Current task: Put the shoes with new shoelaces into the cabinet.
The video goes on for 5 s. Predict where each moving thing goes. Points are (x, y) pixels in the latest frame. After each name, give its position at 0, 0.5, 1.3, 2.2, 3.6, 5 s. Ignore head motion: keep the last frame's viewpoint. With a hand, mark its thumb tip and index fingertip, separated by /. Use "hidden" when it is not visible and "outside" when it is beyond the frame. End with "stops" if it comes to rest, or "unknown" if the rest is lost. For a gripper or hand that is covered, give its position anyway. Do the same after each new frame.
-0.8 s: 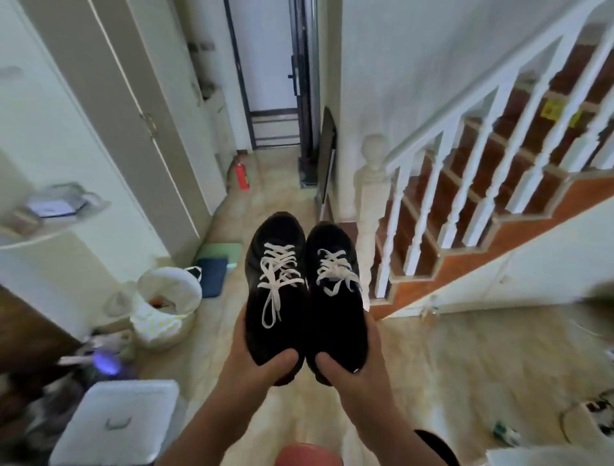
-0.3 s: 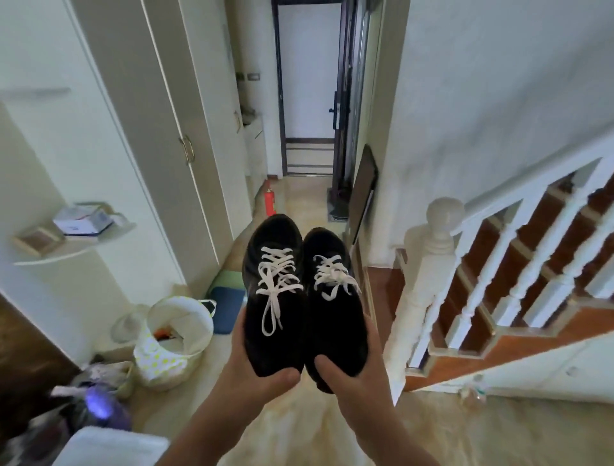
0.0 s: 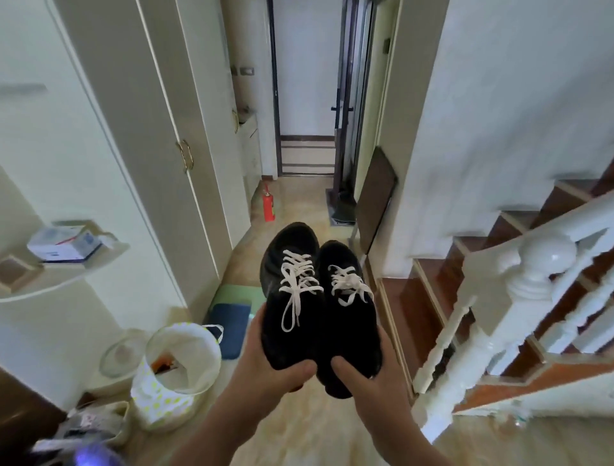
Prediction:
black sneaker with long white lace loops: (290, 298) (290, 193) (289, 115) (284, 107) (267, 179) (263, 192)
black sneaker with short white lace bow: (347, 312) (321, 217) (307, 117) (295, 102) (270, 173) (267, 187)
left hand: (316, 374)/(291, 302) (299, 220)/(291, 194) (296, 121)/(287, 114) (290, 107)/(285, 105) (274, 177)/(272, 179) (275, 189)/(272, 189)
right hand: (330, 362)/(356, 320) (315, 221)/(325, 218) (304, 126)/(312, 116) (295, 107)/(297, 101) (275, 173)/(274, 172) (264, 163)/(265, 162)

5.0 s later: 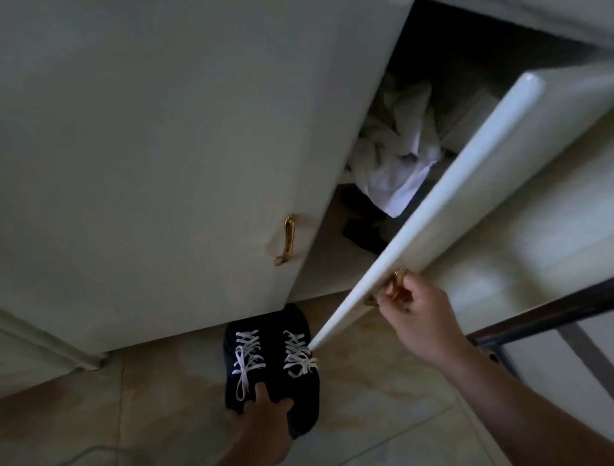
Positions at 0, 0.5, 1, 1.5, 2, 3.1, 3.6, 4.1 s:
black sneaker with long white lace loops: (249, 365) (260, 369) (312, 384) (316, 385) (353, 337) (333, 252) (326, 252) (326, 252)
black sneaker with short white lace bow: (296, 367) (304, 371) (348, 396) (354, 395) (384, 354) (340, 245) stops
white cabinet door with gold handle: (460, 202) (521, 249) (586, 301) (586, 301) (586, 301) (586, 301) (586, 301) hidden
left hand: (288, 432)/(296, 404) (296, 439)/(308, 405) outside/(339, 433) (306, 441)/(288, 418) (349, 398)/(338, 368) (328, 306)/(329, 288) unknown

